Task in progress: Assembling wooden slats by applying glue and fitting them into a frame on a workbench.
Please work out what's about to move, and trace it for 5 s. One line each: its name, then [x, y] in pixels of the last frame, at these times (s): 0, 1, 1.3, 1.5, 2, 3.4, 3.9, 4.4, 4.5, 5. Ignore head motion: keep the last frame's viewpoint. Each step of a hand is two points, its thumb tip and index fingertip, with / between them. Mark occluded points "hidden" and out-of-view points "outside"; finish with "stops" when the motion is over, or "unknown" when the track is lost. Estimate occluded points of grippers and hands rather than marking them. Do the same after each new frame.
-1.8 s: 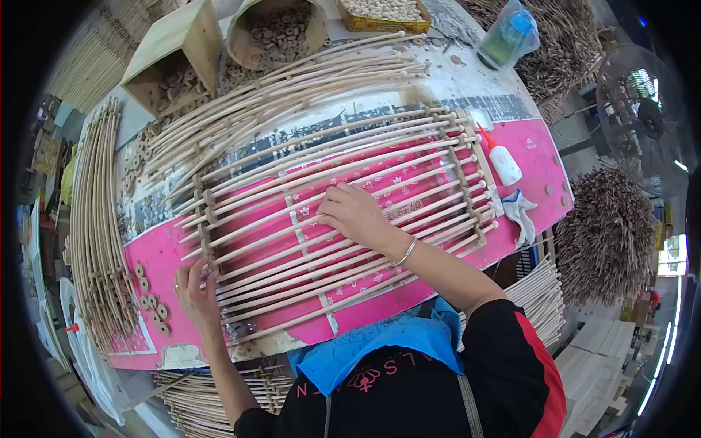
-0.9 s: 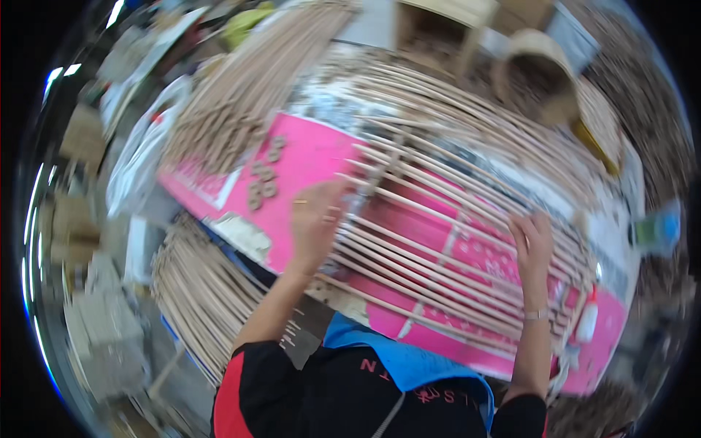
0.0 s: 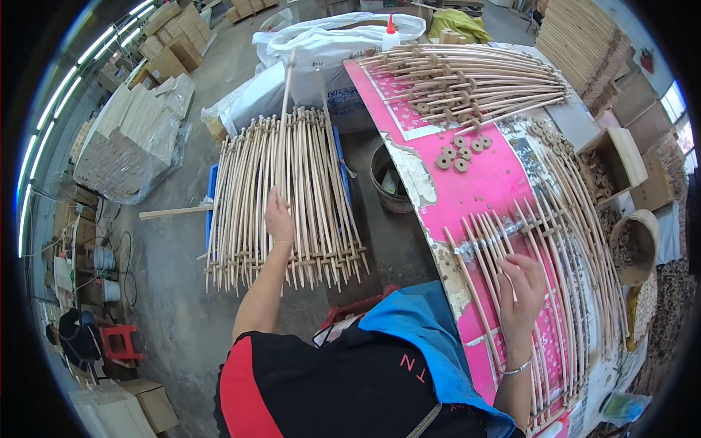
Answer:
wooden dowel with knob end: [521, 307] [519, 312] [518, 324] [515, 326] [505, 317] [506, 314] [506, 308] stops
wooden dowel with knob end: [283, 164] [268, 208] hidden hidden hidden hidden hidden hidden hidden hidden
small brown ring: [461, 165] [461, 165] [461, 165] [461, 165] [454, 161] [514, 227] [512, 223] [514, 230] stops
left hand: [280, 198]/[275, 186] [282, 215]/[277, 210] [285, 198]/[278, 190] [372, 156]/[373, 143] [447, 167]/[454, 157] [509, 224]/[509, 190] [506, 216]/[510, 196] [498, 232]/[517, 220] stops
right hand: [503, 275]/[504, 264] [530, 310]/[533, 301] [537, 330]/[542, 323] [530, 334]/[535, 329] [530, 328]/[533, 327] [538, 318]/[539, 320] stops

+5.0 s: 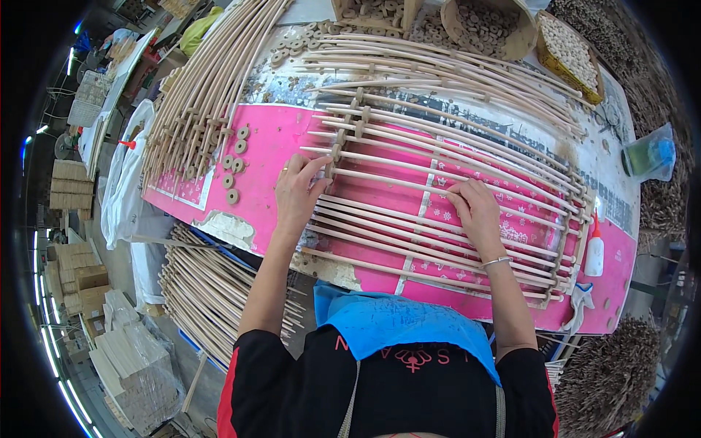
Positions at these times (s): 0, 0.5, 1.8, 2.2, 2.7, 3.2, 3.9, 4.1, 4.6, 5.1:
wooden dowel with knob end: [433, 224] [433, 224] [434, 205] [428, 206] [429, 207] [428, 207] [430, 209] [432, 212] [441, 213] [456, 216]
small brown ring: [240, 146] [240, 146] [282, 169] [301, 177] [311, 179] [311, 179] [320, 187] [324, 188] [320, 183] [333, 183]
left hand: [327, 183]/[328, 159] [326, 182]/[326, 158] [275, 171]/[283, 163] [297, 175]/[306, 172] [305, 180]/[312, 179] [309, 181]/[314, 180] [321, 199]/[321, 176] [325, 200]/[326, 178] [320, 198]/[319, 176] [307, 192]/[304, 170]
right hand: [450, 196]/[454, 193] [449, 199]/[456, 187] [456, 215]/[459, 213] [454, 217]/[456, 212] [453, 217]/[457, 213] [454, 217]/[459, 212] [452, 219]/[457, 215] [453, 218]/[458, 215] [448, 218]/[454, 212] [452, 227]/[457, 221]

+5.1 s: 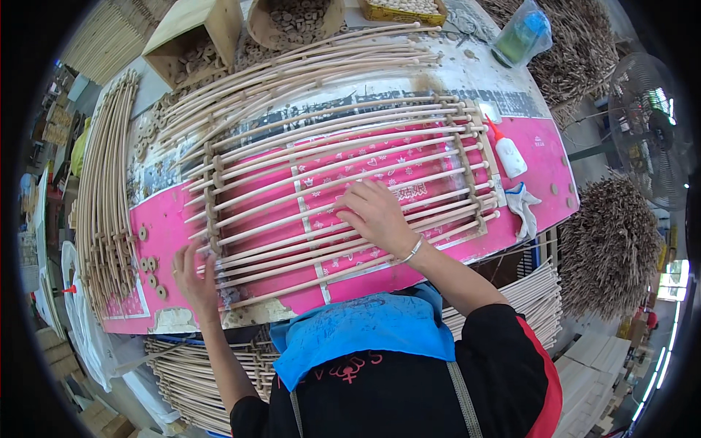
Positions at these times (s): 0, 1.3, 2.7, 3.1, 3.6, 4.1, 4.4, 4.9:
wooden dowel with knob end: [345, 224] [330, 207] [331, 220] [333, 220] [330, 222] [336, 178] [329, 167] hidden
small brown ring: [151, 264] [157, 265] [215, 266] [218, 263] [221, 262] [221, 211] hidden hidden
left hand: [211, 259]/[198, 242] [154, 269]/[157, 258] [211, 274]/[206, 269] [225, 273]/[211, 258] [226, 272]/[214, 258] [201, 268]/[179, 255] [166, 272]/[153, 264] [150, 235]/[142, 227]
right hand: [341, 217]/[341, 209] [353, 212]/[352, 209] [349, 222]/[351, 214] [352, 221]/[354, 216] [349, 222]/[351, 216] [361, 180]/[360, 175] [357, 177]/[357, 171] [360, 180]/[354, 165]

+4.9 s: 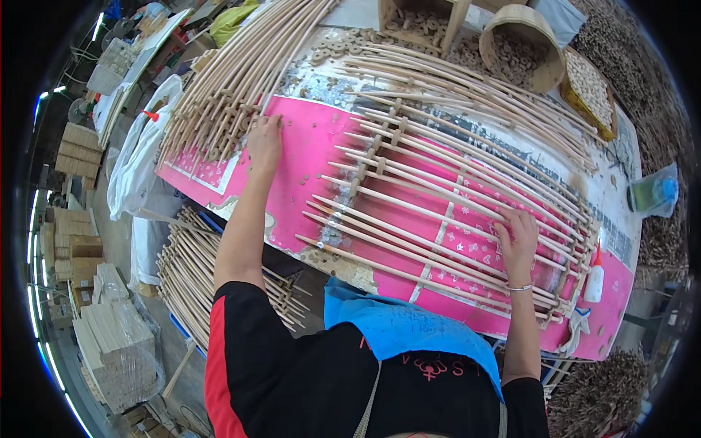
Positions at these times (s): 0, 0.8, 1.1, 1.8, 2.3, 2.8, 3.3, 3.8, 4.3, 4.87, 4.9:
wooden dowel with knob end: [442, 249] [445, 245] [446, 245] [446, 241] [448, 242] [449, 242] [460, 247] [462, 248] [470, 234] [474, 186] [476, 187]
small brown ring: [276, 120] [299, 185] [306, 187] [340, 202] [343, 203] [351, 206] [348, 202] [354, 207] [358, 195] hidden hidden
left hand: [280, 128]/[278, 116] [297, 187]/[300, 178] [299, 186]/[307, 181] [335, 201]/[338, 201] [335, 209]/[334, 188] [346, 214]/[350, 195] [331, 210]/[338, 190] [388, 250]/[405, 233] [391, 258]/[409, 242] [350, 230]/[357, 212] [341, 221]/[346, 203]
right hand: [499, 225]/[504, 211] [464, 258]/[467, 255] [467, 256]/[469, 254] [467, 253]/[471, 248] [464, 252]/[471, 248] [464, 249]/[470, 246] [456, 246]/[463, 244] [455, 249]/[460, 244] [487, 244]/[489, 238] [505, 204]/[507, 199] [506, 205]/[508, 200]

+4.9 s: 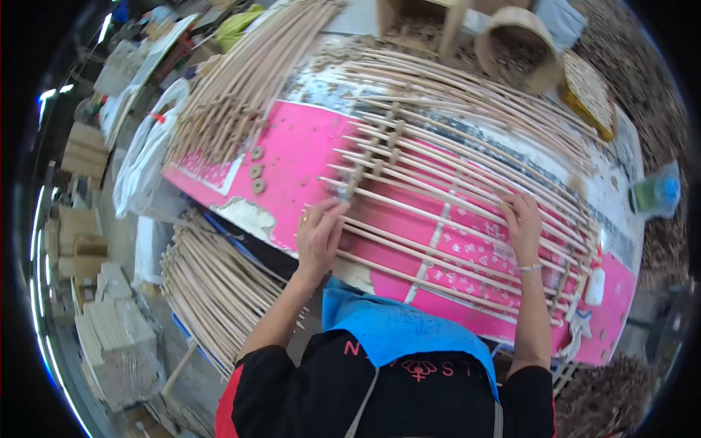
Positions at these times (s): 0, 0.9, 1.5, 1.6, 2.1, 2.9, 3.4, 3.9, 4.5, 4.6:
wooden dowel with knob end: [434, 253] [445, 255] [441, 243] [442, 243] [442, 244] [443, 244] [441, 242] [439, 245] [448, 247] [447, 247]
small brown ring: [257, 152] [259, 154] [301, 189] [301, 191] [330, 202] [340, 204] [343, 204] [334, 202] stops
left hand: [340, 221]/[344, 204] [263, 159]/[258, 148] [293, 186]/[302, 181] [293, 186]/[303, 182] [327, 197]/[308, 171] [341, 203]/[318, 170] [342, 216]/[341, 191] [330, 213]/[332, 195] stops
right hand: [504, 207]/[506, 201] [459, 261]/[463, 252] [463, 255]/[466, 253] [463, 255]/[466, 253] [459, 257]/[466, 251] [458, 253]/[463, 249] [456, 251]/[461, 249] [447, 250]/[456, 241] [458, 250]/[465, 248] [457, 250]/[464, 248]

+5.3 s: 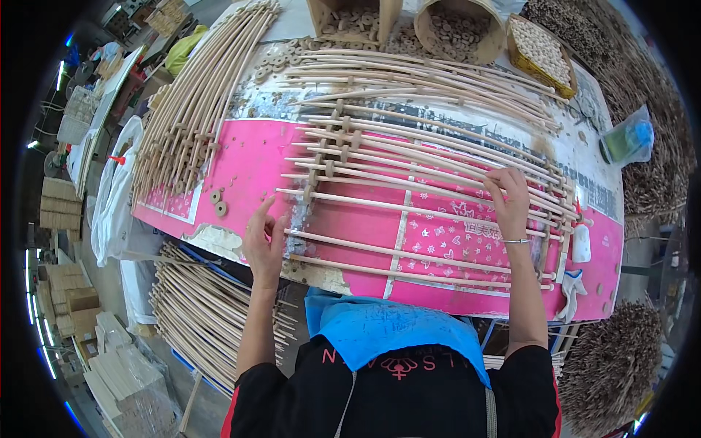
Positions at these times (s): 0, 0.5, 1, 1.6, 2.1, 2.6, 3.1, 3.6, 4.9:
wooden dowel with knob end: [414, 256] [414, 256] [413, 250] [410, 243] [411, 239] [410, 237] [413, 232] [419, 233] [440, 189]
small brown ring: [220, 208] [220, 208] [218, 207] [260, 217] [283, 221] [295, 218] [301, 213] [311, 211] [332, 165]
left hand: [284, 218]/[271, 198] [223, 210]/[211, 200] [234, 206]/[219, 197] [256, 213]/[261, 201] [282, 216]/[257, 191] [296, 215]/[264, 185] [302, 213]/[278, 184] [311, 223]/[305, 203] [272, 210]/[264, 192]
right hand: [488, 182]/[490, 179] [491, 182]/[494, 177] [427, 263]/[432, 250] [431, 256]/[433, 250] [433, 252]/[436, 245] [431, 248]/[435, 242] [428, 238]/[434, 237] [432, 240]/[439, 237] [484, 201]/[487, 196]

